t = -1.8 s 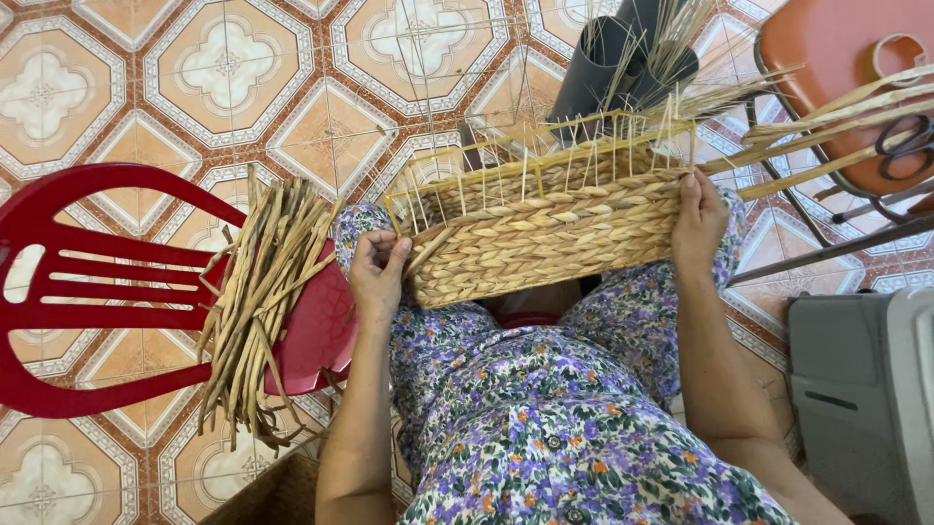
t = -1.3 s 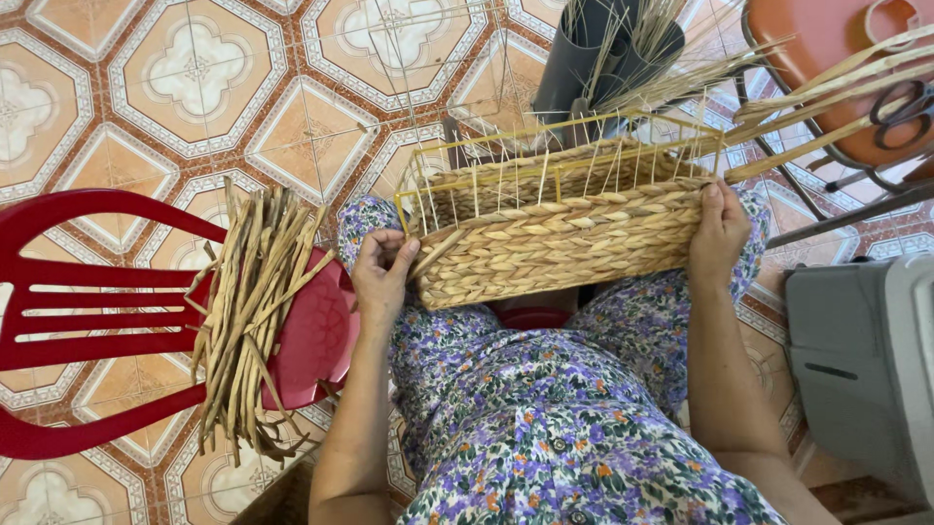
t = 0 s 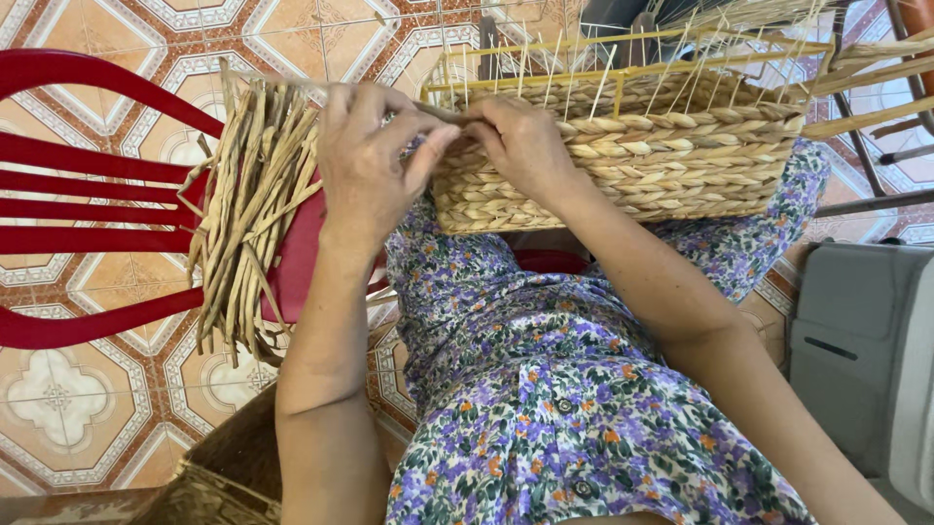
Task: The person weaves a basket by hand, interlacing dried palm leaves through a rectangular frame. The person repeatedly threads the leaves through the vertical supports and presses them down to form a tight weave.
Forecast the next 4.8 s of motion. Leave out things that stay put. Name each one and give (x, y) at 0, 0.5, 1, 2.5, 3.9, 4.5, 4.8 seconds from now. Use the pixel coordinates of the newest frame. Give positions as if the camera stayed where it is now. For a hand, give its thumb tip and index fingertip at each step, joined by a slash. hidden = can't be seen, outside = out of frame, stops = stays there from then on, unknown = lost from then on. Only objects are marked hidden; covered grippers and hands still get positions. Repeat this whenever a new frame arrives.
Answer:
rectangular woven basket with yellow wire frame: (620, 149) (615, 144) (614, 141) (618, 138) (613, 134) (609, 137) (597, 147)
left hand: (445, 135)/(428, 126) (471, 139)/(465, 138) (434, 183)/(412, 124) (401, 163)/(398, 157) (405, 130)/(410, 103) (414, 126)/(419, 111) (397, 138)/(395, 122)
right hand: (468, 126)/(467, 116) (481, 113)/(471, 109) (468, 114)/(469, 103) (449, 119)/(451, 116) (436, 153)/(426, 115) (445, 160)/(439, 137) (758, 64)/(765, 45)

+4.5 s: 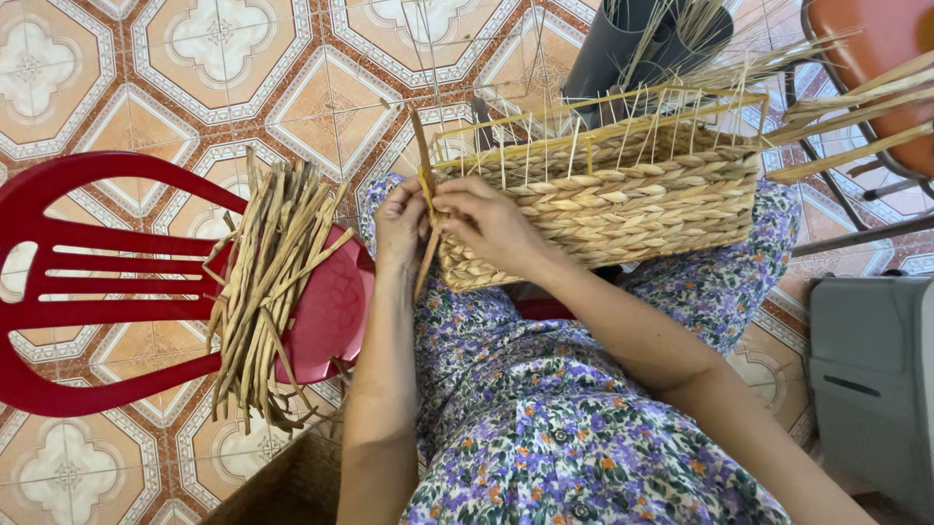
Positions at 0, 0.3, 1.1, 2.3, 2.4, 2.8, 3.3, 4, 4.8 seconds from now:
rectangular woven basket with yellow wire frame: (595, 197) (586, 205) (581, 230) (585, 218) (586, 217) (590, 219) (591, 215) stops
left hand: (423, 195)/(427, 182) (408, 205)/(406, 192) (404, 207)/(404, 202) (450, 257)/(415, 230) (444, 241)/(420, 219) (417, 208)/(417, 200) (421, 188)/(411, 176) (432, 200)/(440, 194) (429, 194)/(424, 195)
right hand: (450, 223)/(445, 203) (714, 133)/(717, 118) (734, 220)/(750, 203) (418, 207)/(428, 183) (417, 203)/(423, 187) (410, 190)/(409, 186) (411, 193)/(408, 189) (427, 178)/(438, 155) (450, 200)/(452, 185)

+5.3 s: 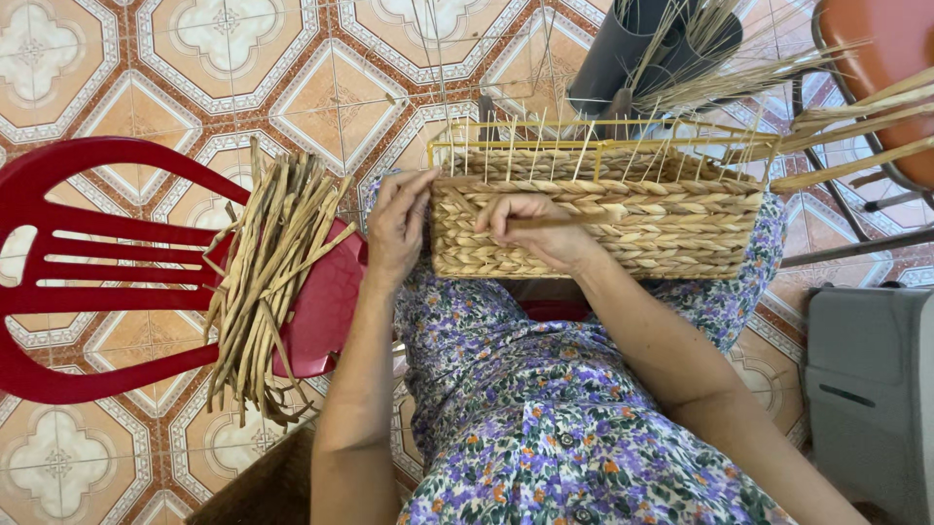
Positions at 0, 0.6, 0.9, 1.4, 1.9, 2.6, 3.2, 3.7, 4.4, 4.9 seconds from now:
left hand: (430, 192)/(435, 169) (445, 185)/(442, 180) (439, 185)/(439, 184) (443, 178)/(442, 177) (452, 174)/(459, 172) (454, 179)/(457, 178) (472, 176)/(474, 178) (458, 164)/(448, 152) (475, 176)/(474, 173) (488, 176)/(490, 178)
right hand: (488, 233)/(490, 230) (483, 196)/(473, 178) (465, 175)/(462, 149) (451, 192)/(451, 184) (521, 204)/(526, 194) (481, 184)/(480, 172) (539, 198)/(553, 184) (527, 221)/(512, 215) (499, 178)/(498, 167) (530, 193)/(545, 183)

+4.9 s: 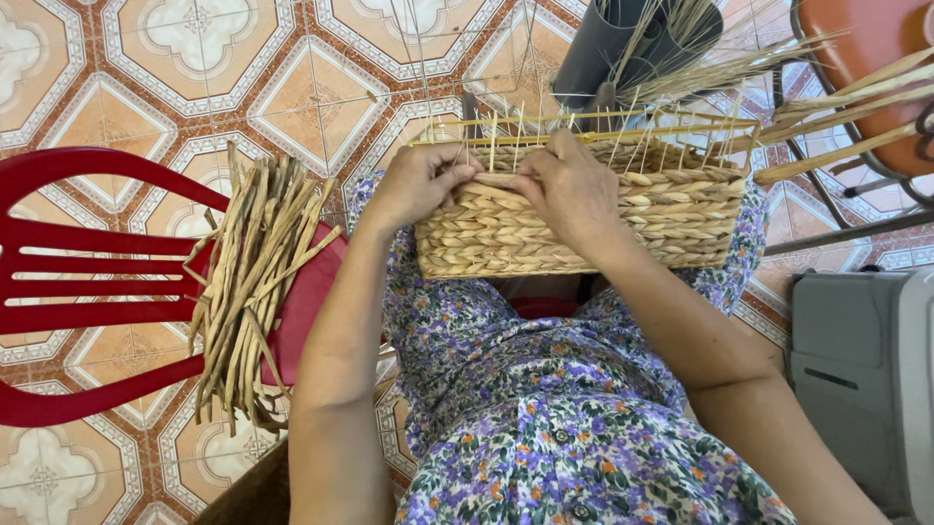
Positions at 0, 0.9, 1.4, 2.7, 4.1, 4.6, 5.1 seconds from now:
rectangular woven basket with yellow wire frame: (579, 203) (580, 213) (577, 220) (562, 202) stops
long dried palm leaf strip: hidden hidden (268, 260) (355, 117) (593, 166) (608, 193) (607, 188)
left hand: (473, 169)/(476, 171) (298, 266)/(282, 264) (278, 260)/(267, 260) (329, 195)/(341, 194) (391, 191)/(393, 181) (442, 168)/(436, 155) (444, 180)/(436, 176)
right hand: (516, 186)/(531, 176) (747, 177)/(735, 168) (749, 190)/(725, 186) (715, 123)/(705, 105) (758, 176)/(774, 152) (471, 169)/(473, 158) (468, 167)/(471, 157)

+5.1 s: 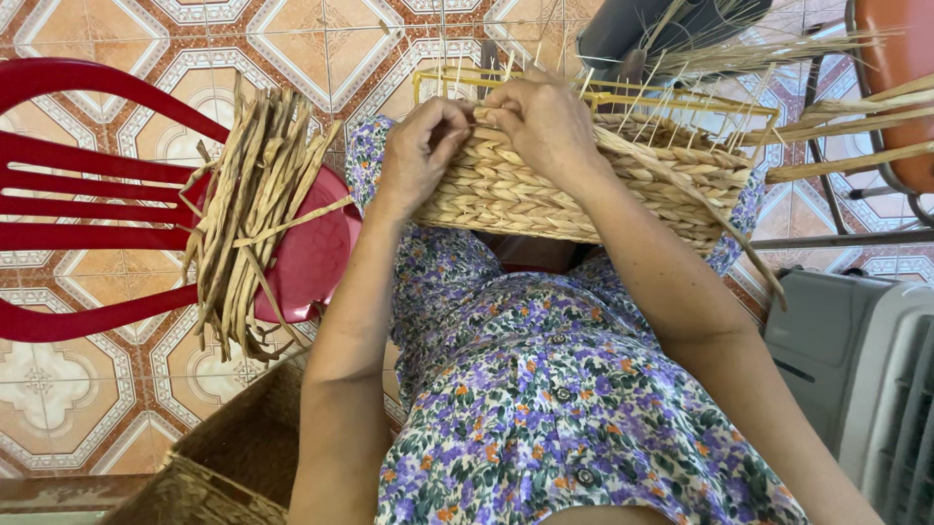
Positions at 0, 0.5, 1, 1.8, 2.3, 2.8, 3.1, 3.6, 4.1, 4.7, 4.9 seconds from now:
long dried palm leaf strip: (642, 160) (643, 166) (667, 174) (618, 215) (590, 238) (539, 181) (527, 149) (648, 43) (682, 126) (663, 198) (663, 197)
left hand: (466, 132)/(459, 127) (467, 117)/(460, 112) (472, 115)/(477, 105) (490, 119)/(491, 119) (501, 132)/(505, 130) (478, 104)/(479, 98) (501, 130)/(510, 126) (504, 127)/(499, 119) (519, 114)/(521, 112) (524, 118)/(525, 120) (514, 113)/(512, 105)
right hand: (492, 120)/(496, 109) (486, 123)/(496, 112) (523, 163)/(525, 141) (518, 110)/(531, 114) (561, 141)/(578, 120) (530, 188)/(555, 163) (539, 165)/(546, 147) (544, 138)/(534, 123) (524, 152)/(524, 136) (545, 148)/(563, 137) (548, 150)/(559, 136)

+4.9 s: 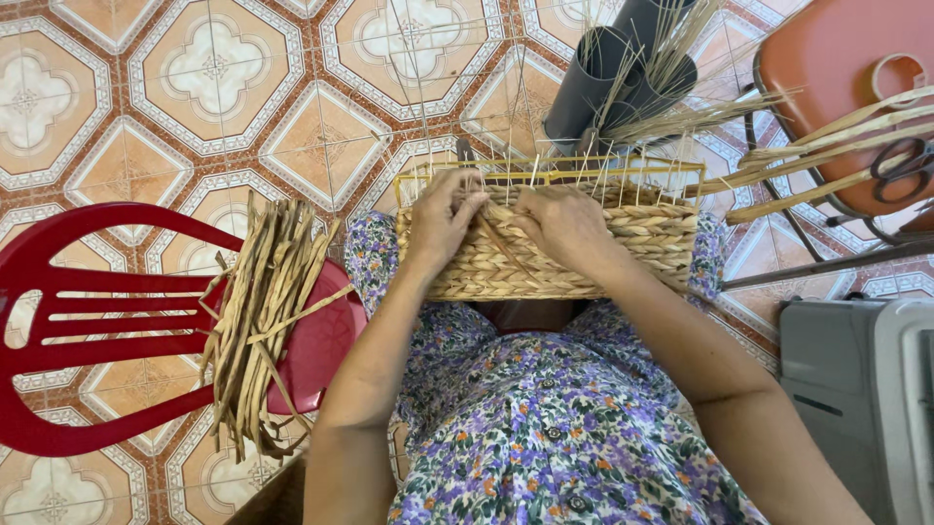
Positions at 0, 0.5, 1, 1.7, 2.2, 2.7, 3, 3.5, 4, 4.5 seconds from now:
long dried palm leaf strip: (622, 249) (595, 240) (590, 235) (591, 239) (566, 222) (561, 236) (528, 235) (576, 279) stops
left hand: (481, 195)/(479, 189) (479, 200)/(475, 193) (475, 201)/(472, 196) (476, 202)/(472, 197) (481, 196)/(478, 186) (502, 214)/(508, 207) (499, 206)/(499, 208) (506, 206)/(503, 207) (511, 193)/(515, 203) (288, 232)/(282, 223)
right hand: (514, 222)/(522, 209) (645, 378)/(598, 333) (656, 325)/(624, 274) (628, 304)/(601, 264) (562, 249)/(548, 217) (538, 207)/(533, 204) (522, 208)/(516, 200) (554, 213)/(560, 195) (554, 212)/(564, 210) (612, 220)/(614, 218)

